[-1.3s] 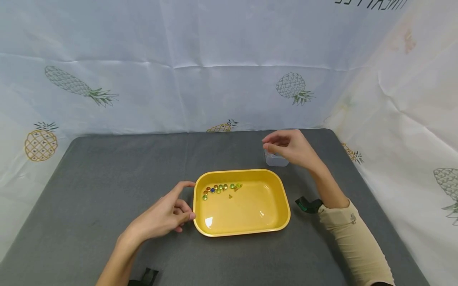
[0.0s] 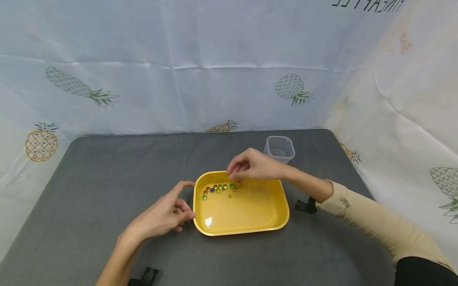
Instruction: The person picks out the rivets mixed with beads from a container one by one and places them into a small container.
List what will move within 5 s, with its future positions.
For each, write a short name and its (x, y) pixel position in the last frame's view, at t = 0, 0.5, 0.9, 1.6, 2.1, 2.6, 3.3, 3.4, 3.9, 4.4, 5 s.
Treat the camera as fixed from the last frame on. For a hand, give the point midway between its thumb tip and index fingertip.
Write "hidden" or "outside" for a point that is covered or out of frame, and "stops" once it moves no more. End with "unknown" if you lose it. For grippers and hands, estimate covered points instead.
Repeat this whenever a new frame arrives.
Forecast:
small gold rivet: (230, 196) (230, 196) (230, 197) (230, 199) (231, 199) (231, 192) (239, 174) (240, 174) (253, 162) (268, 151) (278, 147)
right hand: (230, 179) (229, 191) (230, 199) (231, 202) (232, 202) (232, 194) (240, 179) (241, 178) (255, 165) (271, 153) (280, 148)

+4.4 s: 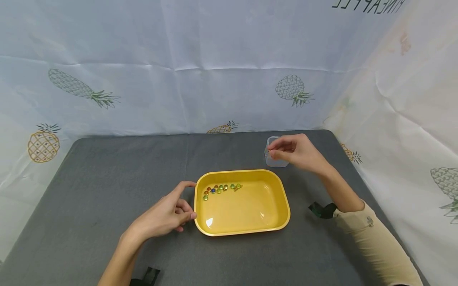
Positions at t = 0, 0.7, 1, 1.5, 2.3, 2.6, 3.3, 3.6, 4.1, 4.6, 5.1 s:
small gold rivet: (269, 152) (279, 148) (281, 147) (281, 147) hidden hidden hidden hidden hidden hidden hidden
right hand: (272, 154) (281, 148) (283, 147) (284, 146) (283, 146) (283, 146) (281, 145) (278, 147) (265, 154) (252, 168) (240, 178)

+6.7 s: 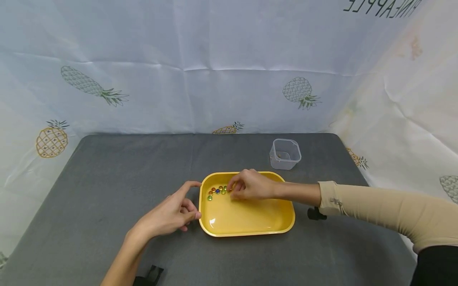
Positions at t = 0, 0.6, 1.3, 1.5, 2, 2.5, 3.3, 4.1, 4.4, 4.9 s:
small gold rivet: hidden (232, 195) (232, 203) (233, 204) (237, 204) (240, 190) (252, 176) (266, 163) (273, 156) (280, 149)
right hand: (230, 197) (231, 198) (232, 206) (233, 207) (237, 205) (241, 194) (253, 180) (267, 167) (274, 160) (283, 151)

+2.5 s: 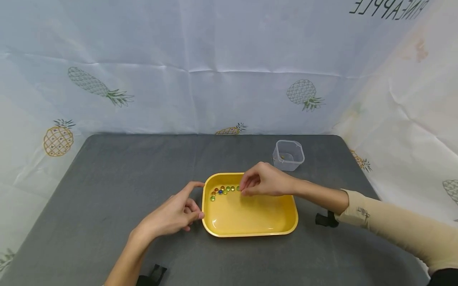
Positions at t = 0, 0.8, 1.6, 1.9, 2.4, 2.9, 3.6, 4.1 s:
small gold rivet: (241, 192) (253, 179) (267, 166) (274, 159) (282, 152) (287, 149) (288, 148) hidden
right hand: (242, 196) (254, 183) (268, 170) (275, 163) (285, 154) (289, 151) stops

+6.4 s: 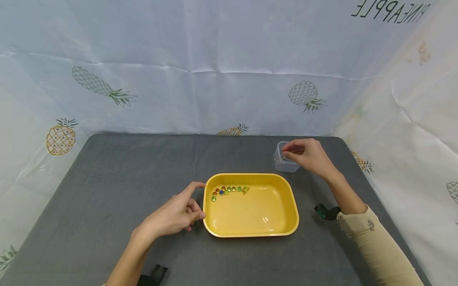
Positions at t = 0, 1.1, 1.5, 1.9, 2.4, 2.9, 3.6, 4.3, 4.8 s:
right hand: (285, 154) (259, 176) (253, 185) (249, 187) (243, 194) (242, 197) (243, 201) (246, 204) (246, 204)

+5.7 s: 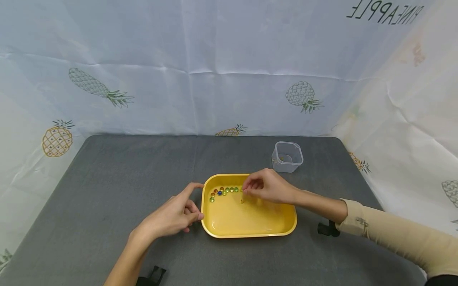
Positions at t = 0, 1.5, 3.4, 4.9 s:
small gold rivet: (244, 191) (254, 164) (286, 147) (282, 159)
right hand: (244, 194) (256, 168) (288, 149) (287, 149)

